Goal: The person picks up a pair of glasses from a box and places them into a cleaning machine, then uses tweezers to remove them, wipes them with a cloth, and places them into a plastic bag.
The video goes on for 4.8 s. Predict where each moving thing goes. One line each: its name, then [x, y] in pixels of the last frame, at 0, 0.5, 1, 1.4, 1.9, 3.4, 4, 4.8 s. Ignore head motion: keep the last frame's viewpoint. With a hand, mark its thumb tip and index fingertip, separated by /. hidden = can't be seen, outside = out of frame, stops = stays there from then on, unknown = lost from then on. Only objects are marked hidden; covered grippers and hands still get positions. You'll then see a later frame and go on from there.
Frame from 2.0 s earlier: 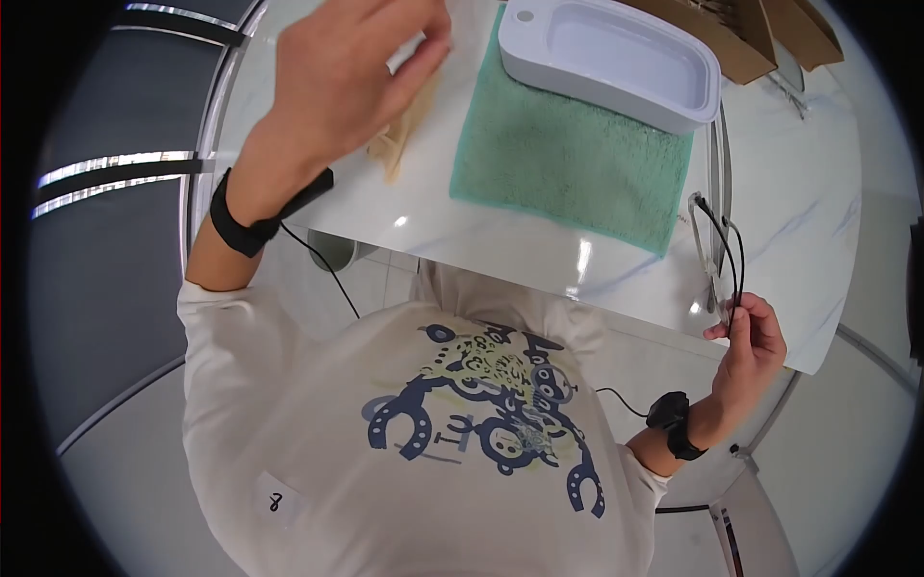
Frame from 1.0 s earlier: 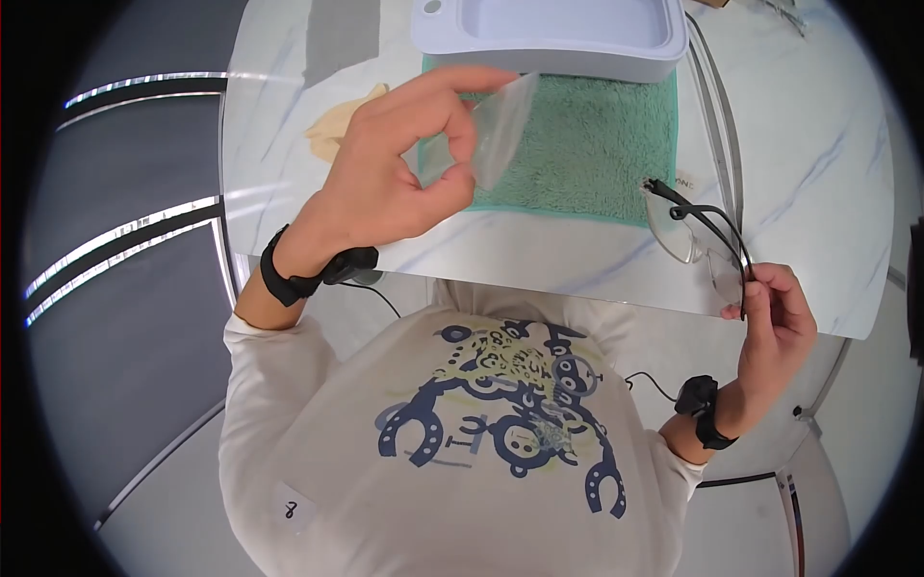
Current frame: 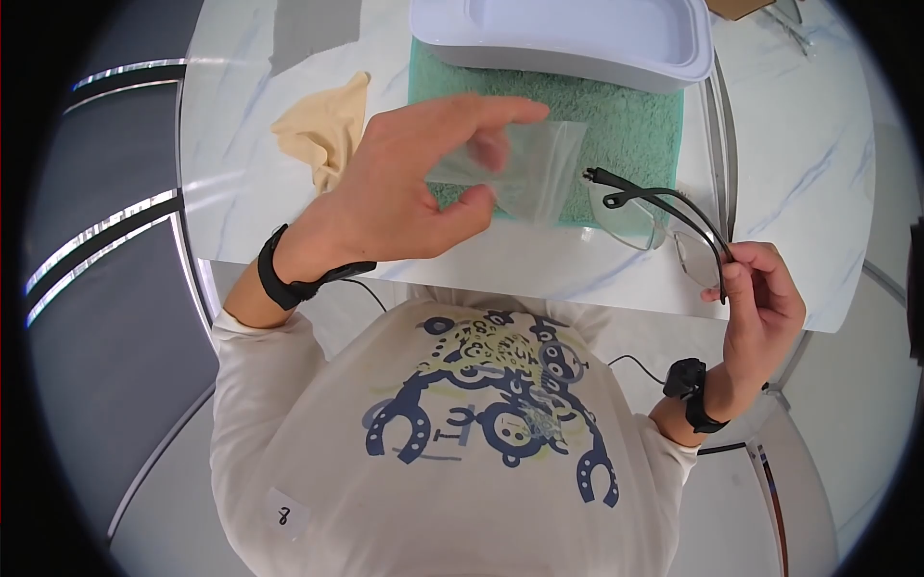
black-armed glasses: [663, 224] [646, 216] [641, 208] [628, 230] [649, 240] [623, 229] [630, 231] [640, 241]
clear plastic bag: [520, 170] [507, 168] [500, 146] [474, 168] [485, 160] [473, 176] [488, 166] [506, 169]
left hand: [465, 190]/[536, 114] [461, 191]/[524, 110] [448, 167]/[506, 88] [415, 194]/[466, 113] [425, 180]/[474, 109] [436, 206]/[497, 122] [451, 196]/[517, 107] [454, 189]/[548, 97]
right hand: [726, 258]/[727, 250] [712, 251]/[714, 242] [709, 232]/[711, 224] [693, 242]/[696, 234] [712, 247]/[718, 240] [705, 252]/[712, 244] [718, 253]/[725, 245] [729, 272]/[734, 264]

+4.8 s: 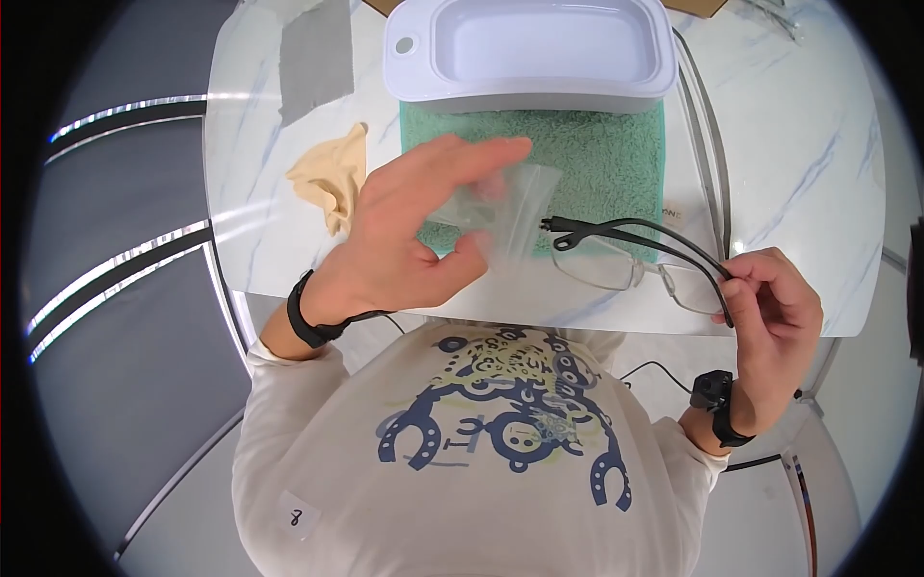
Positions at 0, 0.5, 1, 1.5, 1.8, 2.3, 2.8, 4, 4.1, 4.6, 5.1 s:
black-armed glasses: [638, 258] [640, 262] [644, 261] [641, 264] [637, 260] [626, 269] [622, 262] [625, 275] [629, 276] [640, 282] [642, 278]
clear plastic bag: [502, 209] [518, 224] [517, 221] [523, 235] [526, 250] [529, 255] [528, 263] [514, 265] [520, 265] [533, 275] [535, 274]
left hand: [463, 228]/[528, 145] [477, 239]/[544, 161] [482, 237]/[543, 163] [487, 254]/[554, 184] [527, 295]/[569, 191] [529, 293]/[583, 202] [540, 299]/[593, 209] [524, 304]/[562, 210] [526, 307]/[564, 209] [542, 322]/[580, 220] [545, 332]/[568, 210]
right hand: [726, 280]/[729, 271] [724, 288]/[726, 279] [726, 292]/[729, 283] [728, 290]/[733, 281] [725, 289]/[731, 279] [721, 291]/[725, 281] [715, 285]/[718, 279] [686, 284]/[686, 272] [689, 286]/[689, 274] [699, 289]/[700, 278] [702, 290]/[705, 277]

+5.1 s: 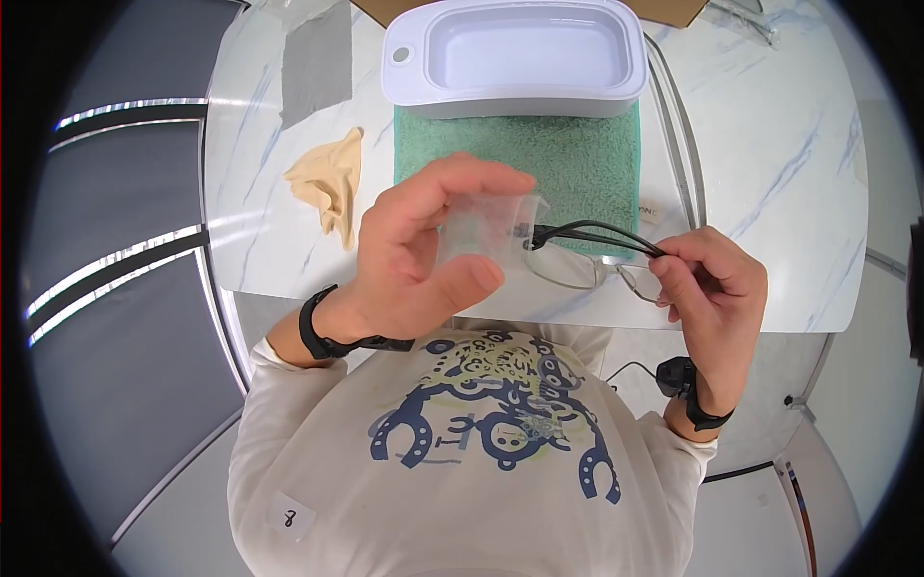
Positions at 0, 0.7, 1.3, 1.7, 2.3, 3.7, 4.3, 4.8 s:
black-armed glasses: [596, 252] [578, 255] [534, 254] [555, 255] [545, 250] [592, 257] [569, 251] [568, 258]
clear plastic bag: [488, 234] [526, 266] [520, 263] [533, 265] [535, 259] [592, 260] [580, 248] [581, 259]
left hand: [497, 281]/[516, 184] [518, 286]/[554, 232] [520, 279]/[543, 226] [532, 286]/[558, 224] [553, 282]/[582, 207] [525, 242]/[576, 200] [511, 231]/[536, 190] [517, 235]/[540, 198]
right hand: [654, 262]/[655, 249] [630, 252]/[634, 238] [579, 251]/[580, 220] [599, 242]/[598, 225] [583, 237]/[586, 220] [618, 279]/[641, 279] [599, 258]/[642, 253] [600, 281]/[625, 296]

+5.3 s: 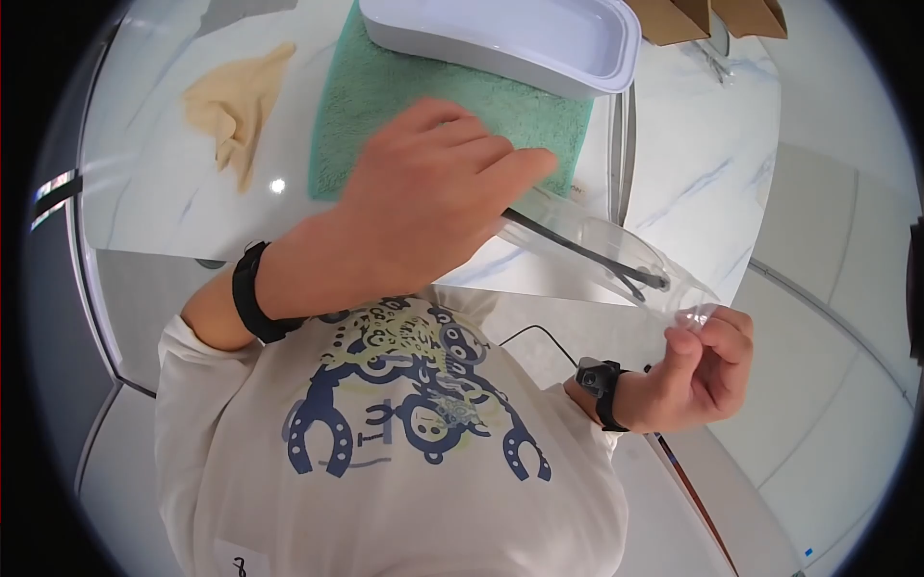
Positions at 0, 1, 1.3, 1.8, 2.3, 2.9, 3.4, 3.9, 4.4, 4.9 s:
black-armed glasses: [570, 245] [584, 278] [566, 252] [670, 275] [747, 214] [762, 136] [739, 87] [727, 75] [718, 84] [712, 81]
clear plastic bag: [585, 248] [593, 273] [573, 262] [655, 251] [740, 194] [754, 124] [729, 78] [723, 71] [713, 79] [706, 75]
left hand: [486, 202]/[550, 160] [537, 244]/[590, 230] [559, 244]/[623, 228] [677, 314]/[708, 263] [738, 219]/[741, 161] [735, 158]/[796, 101] [716, 122]/[773, 75] [710, 114]/[758, 70] [696, 118]/[750, 70] [688, 116]/[749, 72]
right hand: [664, 308]/[685, 325] [648, 343]/[679, 346] [662, 347]/[726, 310] [651, 297]/[694, 272] [712, 250]/[753, 220] [755, 163]/[776, 147] [744, 112]/[754, 94] [728, 99]/[741, 79] [729, 113]/[743, 93] [728, 114]/[733, 98]

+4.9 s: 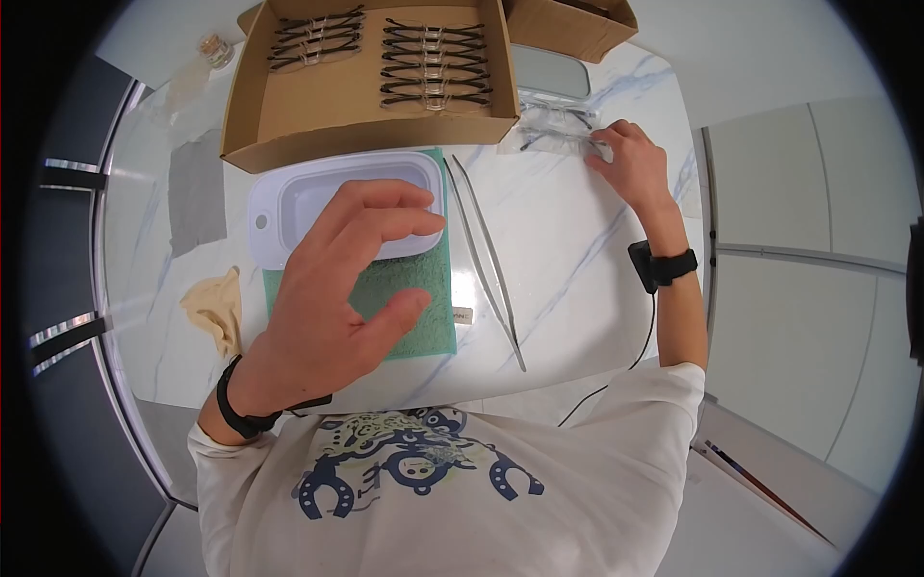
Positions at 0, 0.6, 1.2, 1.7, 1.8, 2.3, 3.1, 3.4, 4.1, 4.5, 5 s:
black-armed glasses: [563, 138] [561, 132] [561, 121] [558, 119] [557, 119] [534, 116] stops
long metal tweezers: [487, 261] [487, 261] [487, 261] [487, 261] [487, 261] [487, 261] [487, 261] [530, 244] [499, 95] [377, 51] [370, 52]
left hand: [404, 298]/[430, 232] [416, 285]/[447, 219] [430, 288]/[459, 223] [429, 287]/[458, 221] [428, 287]/[457, 221] [413, 304]/[443, 238] [347, 388]/[354, 354] [316, 386]/[318, 354] [325, 368]/[327, 338] [297, 349]/[291, 313] [291, 330]/[287, 292]
right hand: [597, 157]/[597, 138] [590, 147]/[593, 122] [591, 138]/[596, 123] [585, 136]/[593, 118] [585, 136]/[592, 115] [594, 141]/[602, 115] [474, 275]/[509, 252] [500, 266]/[522, 253] [492, 126]/[492, 80] [367, 63]/[368, 37] [367, 59]/[373, 48]

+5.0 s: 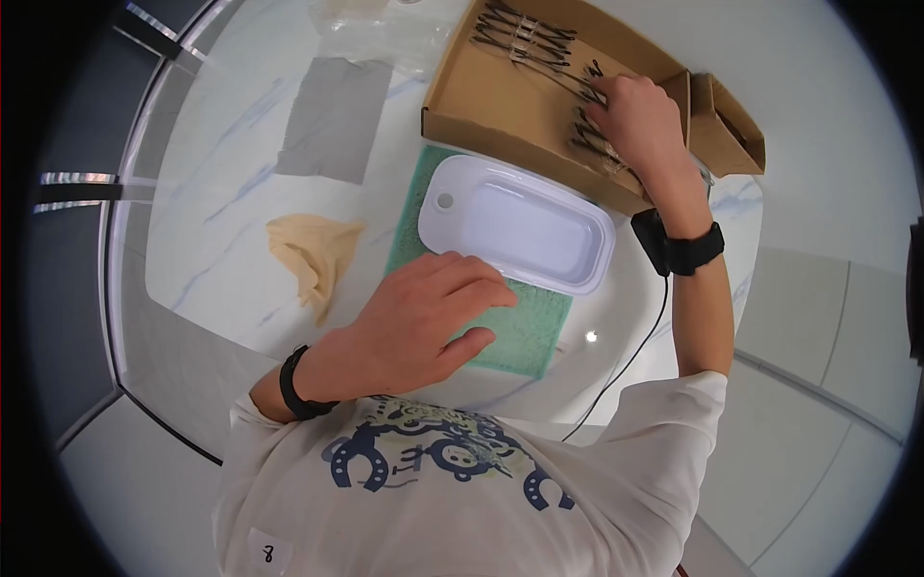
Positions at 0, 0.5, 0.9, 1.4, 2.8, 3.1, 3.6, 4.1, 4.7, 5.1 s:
long metal tweezers: [575, 85] [572, 85] [593, 99] [681, 307] [618, 334] [618, 342] [585, 360] [556, 369] [531, 355] [532, 344]
black-armed glasses: [518, 56] [521, 53] [526, 48] [611, 169] [526, 233] stops
right hand: [599, 107]/[604, 98] [600, 106]/[602, 106] [620, 124]/[630, 127] [688, 335]/[701, 316] [623, 370]/[637, 340] [627, 401]/[649, 374] [594, 411]/[614, 388] [570, 419]/[593, 397] [548, 404]/[569, 380] [548, 401]/[570, 374]

